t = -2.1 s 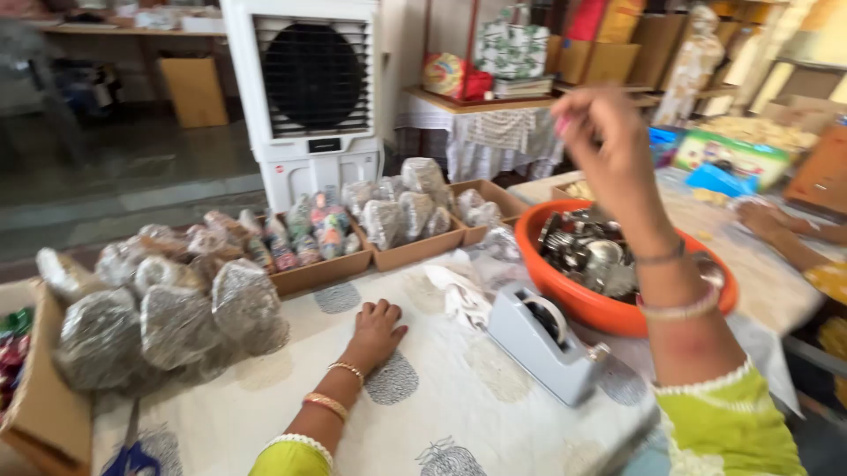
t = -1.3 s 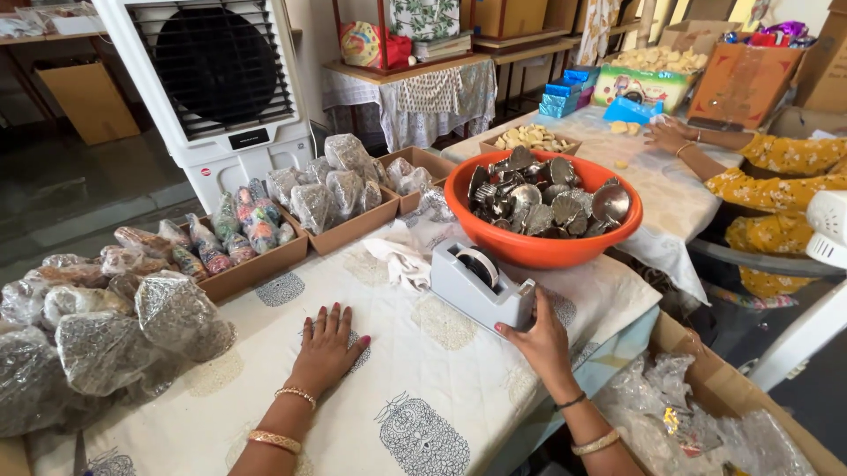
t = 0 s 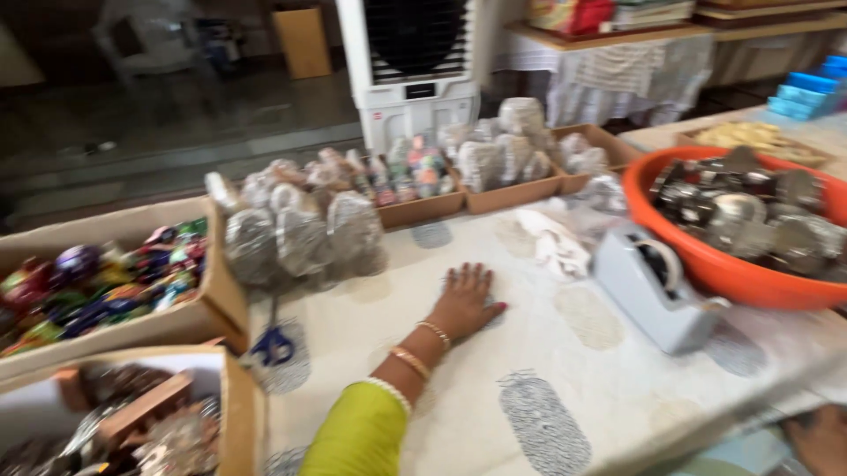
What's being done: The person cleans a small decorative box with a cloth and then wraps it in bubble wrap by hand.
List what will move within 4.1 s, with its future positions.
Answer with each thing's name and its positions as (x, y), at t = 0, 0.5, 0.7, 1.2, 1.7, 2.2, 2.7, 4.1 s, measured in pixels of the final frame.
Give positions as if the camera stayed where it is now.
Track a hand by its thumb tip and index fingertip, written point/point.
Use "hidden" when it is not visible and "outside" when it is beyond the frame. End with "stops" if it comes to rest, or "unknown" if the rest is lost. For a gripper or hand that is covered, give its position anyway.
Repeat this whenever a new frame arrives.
clear bubble wrap sheet: hidden hidden hidden outside outside (583, 364) (452, 247) (441, 264)
left hand: (503, 305)/(486, 269) (504, 303)/(486, 268) (487, 302)/(475, 266) (488, 301)/(477, 264) (521, 309)/(527, 288) (565, 344)/(586, 319) (415, 233)/(411, 221) (368, 230)/(371, 219)

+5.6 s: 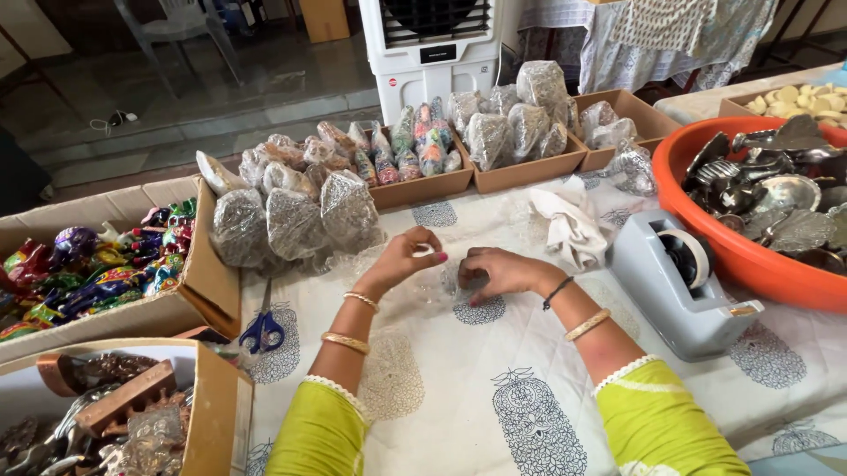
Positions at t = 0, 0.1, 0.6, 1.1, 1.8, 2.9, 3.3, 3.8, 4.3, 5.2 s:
clear bubble wrap sheet: (447, 282) (450, 277) (457, 272) (456, 261) (457, 268) (455, 264) (461, 258) (459, 252) (444, 284) (453, 276)
left hand: (447, 260)/(443, 253) (444, 270)/(436, 265) (447, 310)/(446, 283) (435, 260)/(432, 259) (445, 266)/(438, 266) (437, 280)/(432, 277) (428, 270)/(434, 265) (398, 256)/(403, 255) (413, 260)/(416, 269) (406, 263)/(406, 262)
right hand: (471, 299)/(465, 280) (474, 287)/(472, 276) (477, 282)/(476, 273) (485, 249)/(484, 243) (467, 269)/(464, 252) (474, 249)/(475, 245) (498, 243)/(494, 234) (517, 235)/(511, 233) (459, 269)/(466, 264) (496, 254)/(500, 229)

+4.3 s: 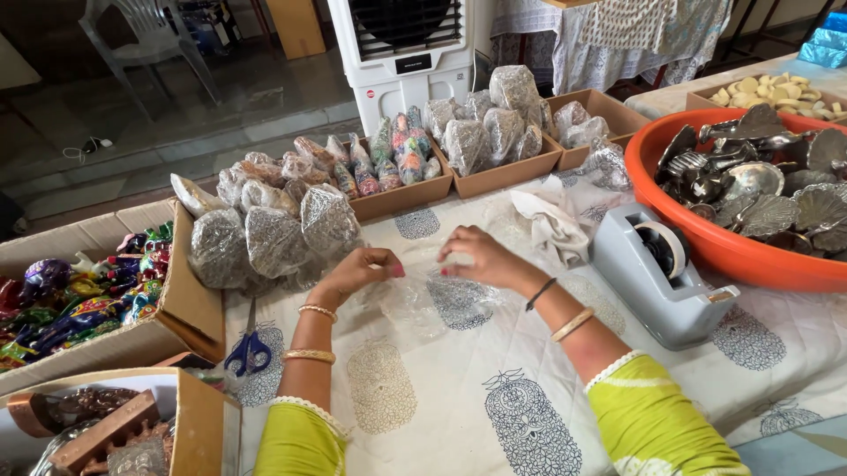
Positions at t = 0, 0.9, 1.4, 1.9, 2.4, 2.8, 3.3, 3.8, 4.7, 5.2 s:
clear bubble wrap sheet: (430, 288) (436, 280) (435, 277) (437, 286) (425, 281) (433, 277) (438, 279) (439, 286) (400, 318) (420, 316)
left hand: (397, 266)/(402, 274) (391, 270)/(391, 268) (396, 288)/(406, 275) (407, 277)/(404, 267) (460, 297)/(449, 259) (463, 308)/(468, 272) (460, 318)/(470, 280) (459, 323)/(463, 282) (355, 335)/(333, 291) (418, 328)/(398, 283)
right hand: (445, 272)/(451, 267) (481, 254)/(482, 230) (396, 357)/(400, 342) (392, 385)/(395, 380) (458, 251)/(457, 242) (485, 228)/(485, 215) (486, 225)/(486, 225) (439, 264)/(432, 253) (442, 275)/(441, 244) (444, 276)/(443, 244)

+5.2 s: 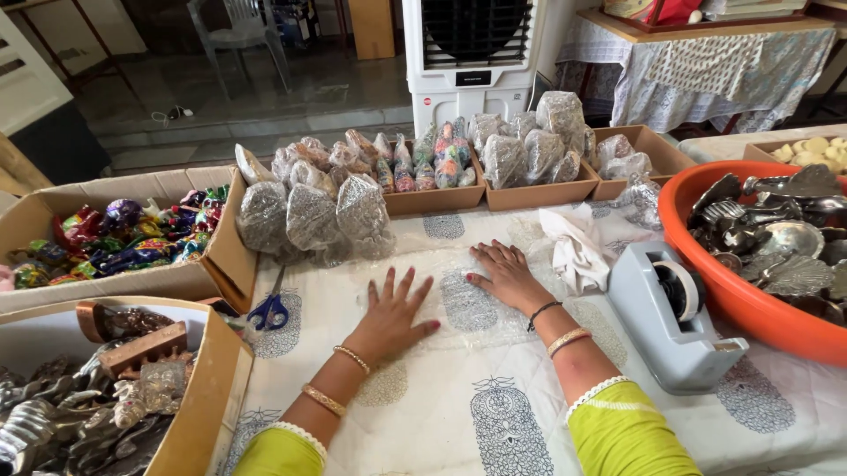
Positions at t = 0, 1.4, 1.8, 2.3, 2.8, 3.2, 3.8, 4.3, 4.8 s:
ribbed metal figurine: hidden (63, 403) (63, 403) (65, 411) (60, 377) (22, 327) (43, 321) hidden hidden
copper figurine with rectangular base: hidden (175, 351) (175, 351) (175, 351) (175, 351) (175, 351) (175, 351) (144, 317) (146, 323)
left hand: (437, 319)/(426, 274) (430, 336)/(424, 277) (437, 402)/(430, 368) (91, 430)/(87, 376) (90, 393)/(90, 359) (56, 339)/(38, 308) (73, 311)/(66, 301) (124, 326)/(109, 306) (119, 319)/(102, 303)
right hand: (469, 278)/(474, 249) (447, 298)/(440, 268) (452, 297)/(444, 266) stops

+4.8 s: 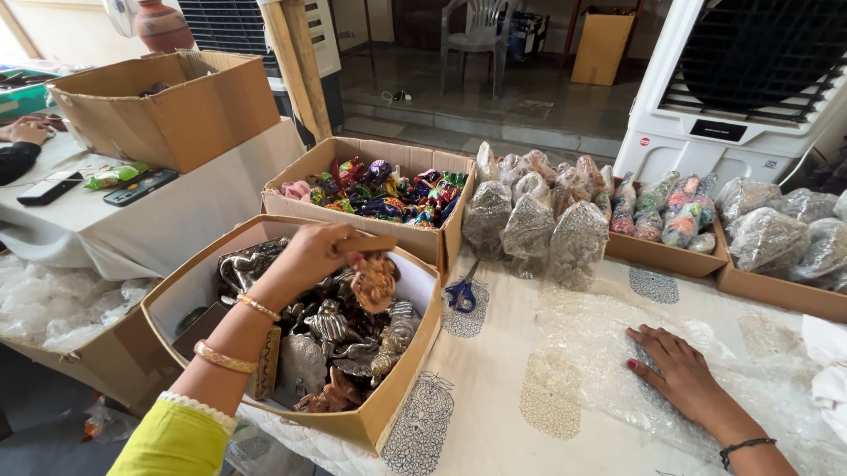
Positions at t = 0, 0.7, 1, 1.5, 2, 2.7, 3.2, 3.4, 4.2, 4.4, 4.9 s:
small studded decorative box: (249, 257) (249, 257) (249, 257) (249, 257) (249, 257) (261, 259) (257, 263) (247, 263) (713, 240) (758, 289) (668, 324)
copper figurine with rectangular base: (371, 268) (387, 289) stops
ribbed silver jug: (245, 272) (261, 270) (259, 263) (271, 262) (357, 284) (352, 289) stops
left hand: (356, 257)/(350, 241) (285, 300)/(270, 247) (261, 292)/(254, 259) (285, 270)/(274, 229) (358, 305)/(369, 266) (261, 295)/(260, 243) (252, 295)/(260, 243) (245, 293)/(256, 233) (658, 281)/(705, 189) (720, 323)/(756, 239) (647, 299)/(642, 278)
right hand: (630, 366)/(631, 331) (629, 366)/(629, 331) (631, 365)/(630, 329) (629, 364)/(628, 329) (630, 369)/(631, 334) (618, 365)/(621, 331) (619, 366)/(621, 332) (618, 366)/(621, 334) (727, 312)/(675, 291) (777, 313)/(717, 277) (708, 308)/(691, 292)

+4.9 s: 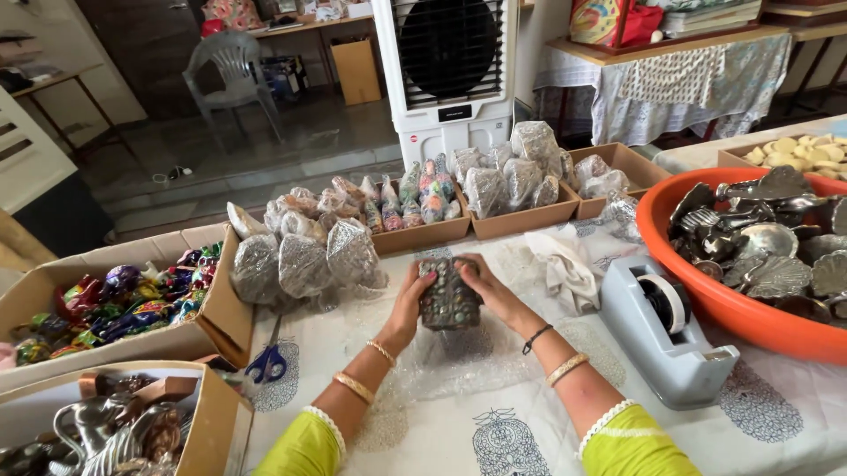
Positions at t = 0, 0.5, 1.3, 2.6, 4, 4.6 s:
white cloth: (565, 268) (542, 258) (416, 308) (467, 317) (420, 318) (413, 321)
small studded decorative box: (449, 294) (437, 308) (430, 293) (435, 322) (418, 324) (422, 325)
left hand: (432, 279)/(427, 261) (419, 294)/(424, 280) (408, 297)/(425, 286) (427, 313)/(435, 290) (384, 281)/(395, 288) (390, 283)/(398, 282)
right hand: (471, 265)/(462, 255) (542, 252)/(536, 244) (411, 341)/(398, 315) (465, 276)/(450, 283) (421, 316)/(429, 291) (412, 326)/(417, 302)

